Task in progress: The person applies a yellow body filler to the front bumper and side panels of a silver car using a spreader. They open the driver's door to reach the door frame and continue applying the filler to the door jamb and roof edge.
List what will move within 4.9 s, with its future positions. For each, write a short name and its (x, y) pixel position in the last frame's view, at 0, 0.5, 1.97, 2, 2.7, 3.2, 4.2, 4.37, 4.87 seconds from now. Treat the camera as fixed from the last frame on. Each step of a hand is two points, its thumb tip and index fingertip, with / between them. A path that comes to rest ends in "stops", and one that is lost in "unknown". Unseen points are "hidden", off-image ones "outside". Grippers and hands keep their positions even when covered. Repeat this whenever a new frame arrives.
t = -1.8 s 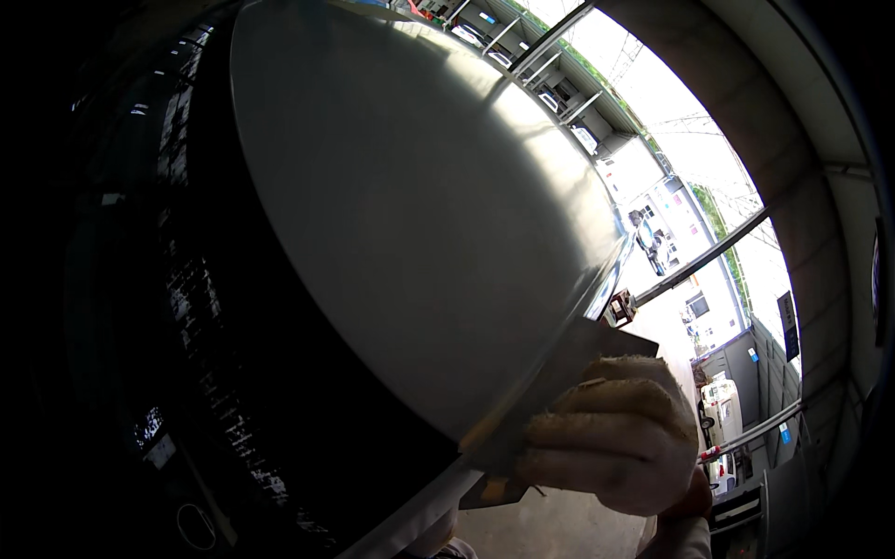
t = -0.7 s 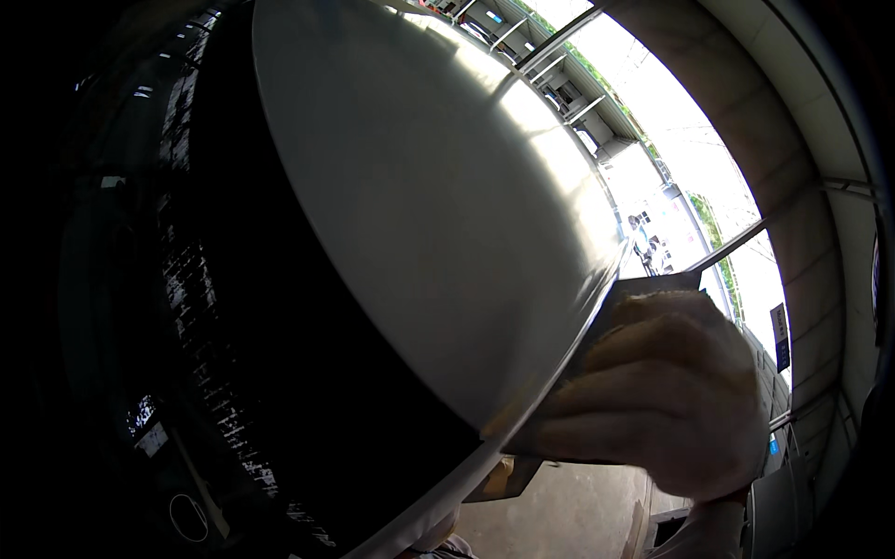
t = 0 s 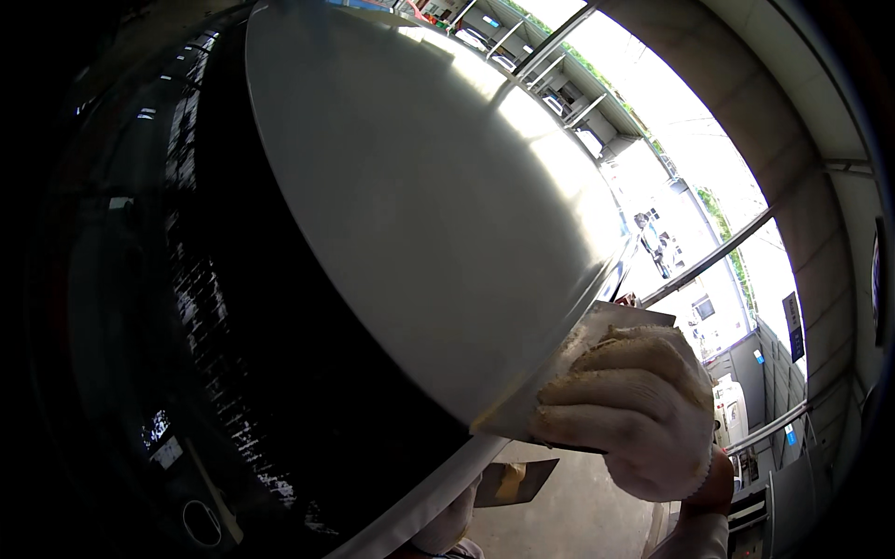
rectangular metal spreader: (582, 375) (627, 394) (565, 467) (563, 466) (586, 365) (573, 351) (573, 362) (586, 359) (567, 354)
metal putty knife with yellow filler: (509, 484) (504, 483) (490, 464) (491, 464) (466, 471) stops
left hand: (468, 474)/(467, 463) (459, 474)/(463, 469) (441, 464)/(448, 463) (442, 463)/(449, 463) (413, 464)/(416, 466) (417, 462)/(404, 441) (413, 466)/(416, 460) (424, 458)/(419, 449) (415, 465)/(409, 452)
right hand: (566, 447)/(544, 412) (607, 444)/(607, 427) (539, 507)/(533, 502) (538, 507)/(530, 502) (564, 429)/(565, 407) (555, 412)/(550, 391) (555, 418)/(555, 399) (561, 416)/(564, 398) (544, 412)/(541, 393)

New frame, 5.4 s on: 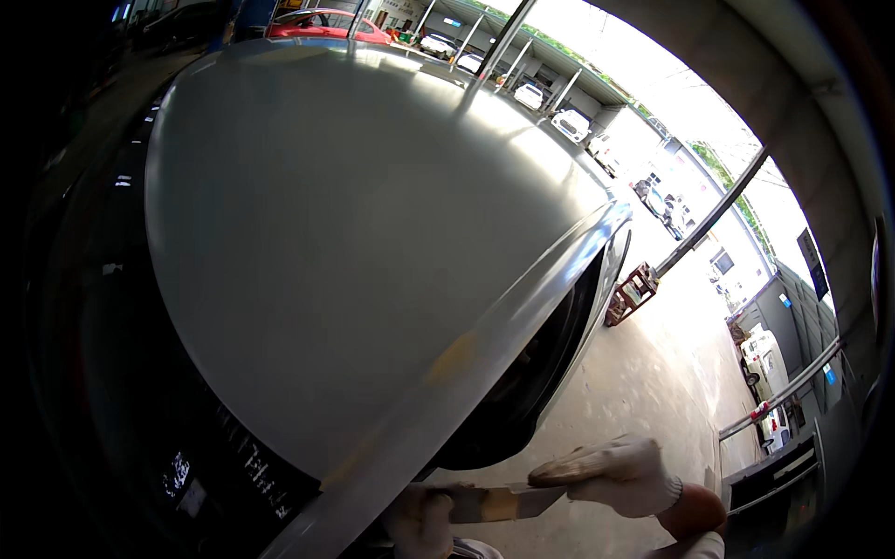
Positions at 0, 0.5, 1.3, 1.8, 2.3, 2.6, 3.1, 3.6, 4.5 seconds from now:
rectangular metal spreader: (571, 470) (539, 311) (623, 302) (570, 275) (673, 350) (677, 388) (666, 336) (652, 329) (664, 212)
metal putty knife with yellow filler: (492, 504) (497, 508) (491, 506) (488, 501) (491, 510) (492, 509) outside hidden hidden
left hand: (431, 493)/(444, 494) (447, 490)/(454, 491) (440, 494)/(450, 490) (437, 493)/(444, 494) (447, 495)/(455, 495) (450, 496)/(456, 494) unknown
right hand: (570, 496)/(554, 475) (556, 329)/(528, 317) (646, 332)/(641, 309) (592, 306)/(583, 289) (681, 373)/(678, 349) (688, 398)/(687, 381) (692, 344)/(687, 326) (678, 333)/(668, 313) (694, 205)/(686, 178)

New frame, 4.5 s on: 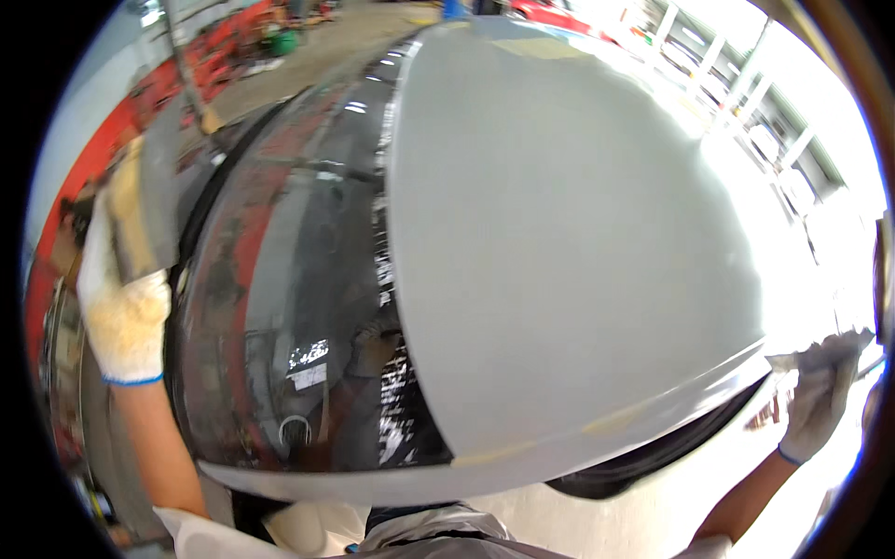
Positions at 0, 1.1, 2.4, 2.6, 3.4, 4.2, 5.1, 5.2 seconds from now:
rectangular metal spreader: (822, 352) (563, 344) (556, 308) (590, 264) (499, 239) (501, 252) (555, 228) (519, 206)
metal putty knife with yellow filler: (144, 196) (396, 353) (212, 313) (203, 318) (238, 454) (257, 480) (253, 469) (256, 468)
left hand: (134, 228)/(114, 188) (306, 330)/(325, 326) (177, 347)/(151, 294) (173, 349)/(140, 301) (223, 482)/(168, 464) (244, 511)/(190, 508) (251, 496)/(179, 491) (251, 495)/(184, 493)
right hand: (847, 359)/(853, 324) (514, 453)/(471, 361) (519, 365)/(494, 323) (582, 327)/(552, 298) (526, 292)/(497, 295) (524, 302)/(497, 309) (582, 282)/(565, 284) (551, 254)/(526, 258)

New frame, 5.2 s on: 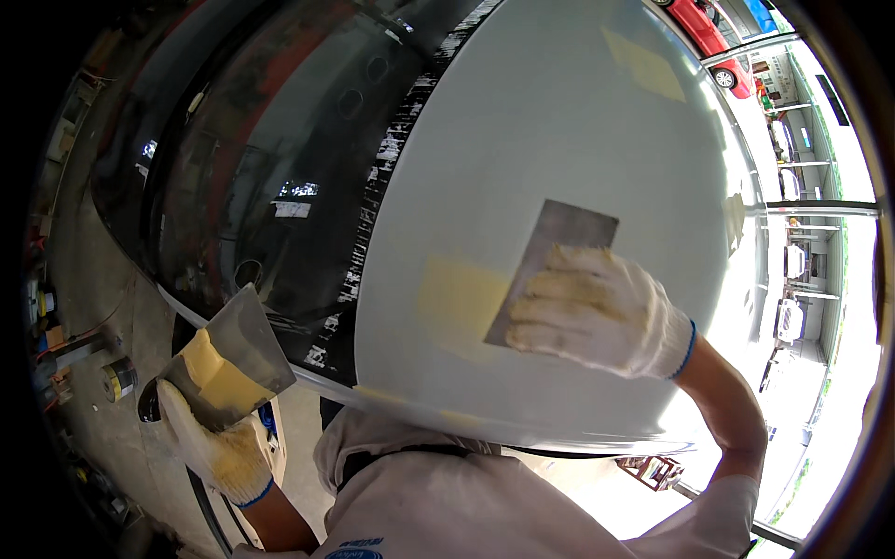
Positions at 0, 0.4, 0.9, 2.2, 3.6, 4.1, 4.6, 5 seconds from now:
rectangular metal spreader: (552, 278) (512, 234) (497, 220) (612, 278) (634, 215) (545, 388) (500, 328) (494, 221)
metal putty knife with yellow filler: (228, 363) (237, 369) (240, 374) (302, 410) (278, 402) (421, 427) (386, 369) (256, 372)
left hand: (220, 391)/(160, 380) (224, 395)/(170, 381) (230, 399)/(172, 392) (242, 405)/(218, 378) (227, 400)/(187, 382) (317, 416)/(345, 395) (302, 355)/(333, 348) (198, 393)/(204, 379)
right hand: (547, 334)/(526, 332) (518, 286)/(498, 283) (505, 270)/(482, 268) (605, 351)/(593, 317) (641, 244)/(620, 239) (612, 380)/(576, 342) (489, 409)/(465, 398) (508, 286)/(475, 277)

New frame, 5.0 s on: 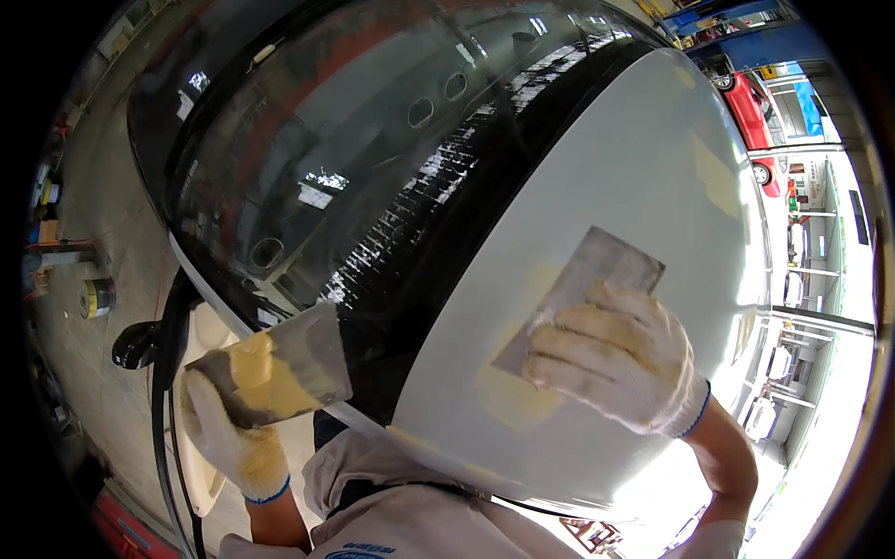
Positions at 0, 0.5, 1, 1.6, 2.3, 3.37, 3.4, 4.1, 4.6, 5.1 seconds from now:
rectangular metal spreader: (579, 310) (522, 267) (530, 268) (532, 262) (538, 273) (689, 495) (686, 505) (592, 556) outside (609, 527)
metal putty knife with yellow filler: (271, 372) (259, 392) (258, 390) (257, 391) (249, 389) (322, 280) (326, 276) (389, 235) (431, 217) (349, 198)
left hand: (203, 380)/(208, 362) (242, 401)/(184, 385) (237, 400)/(184, 383) (234, 404)/(186, 385) (233, 396)/(176, 380) (245, 196)/(275, 212) (250, 188)/(279, 203) (364, 176)/(387, 108) (427, 220)/(435, 111) (349, 190)/(323, 105)
right hand: (572, 370)/(552, 359) (527, 321)/(506, 313) (529, 320)/(510, 313) (531, 315)/(513, 306) (537, 329)/(518, 322) (668, 508)/(673, 500) (665, 514)/(670, 506) outside outside (579, 546)/(588, 541)

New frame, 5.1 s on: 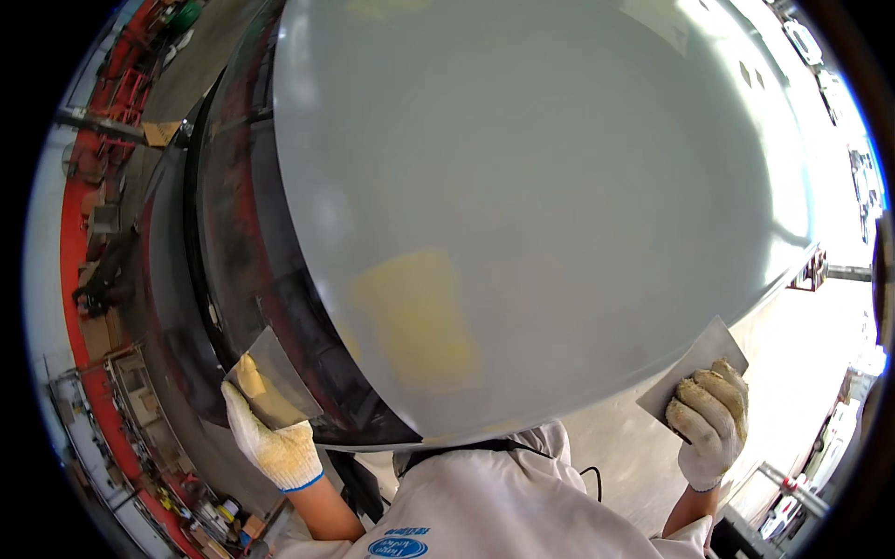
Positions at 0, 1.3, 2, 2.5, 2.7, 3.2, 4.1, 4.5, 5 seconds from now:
rectangular metal spreader: (694, 379) (684, 392) (546, 360) (393, 321) (405, 350) (582, 254) (594, 228) (555, 239) (469, 227)
metal putty knife with yellow filler: (270, 383) (269, 350) (354, 318) (359, 305) (357, 307) (288, 336) (292, 348) (278, 365) (280, 385)
left hand: (260, 389)/(222, 375) (270, 368)/(224, 350) (295, 318)/(320, 319) (308, 316)/(332, 315) (306, 319)/(323, 309) (281, 340)/(242, 332) (274, 347)/(254, 347) (263, 358)/(250, 358) (265, 379)/(260, 381)
right hand: (670, 423)/(672, 415) (653, 431)/(657, 422) (510, 410)/(500, 402) (388, 391)/(344, 359) (393, 396)/(365, 387) (619, 287)/(591, 269) (609, 174)/(610, 161) (560, 180)/(562, 183) (473, 195)/(472, 198)

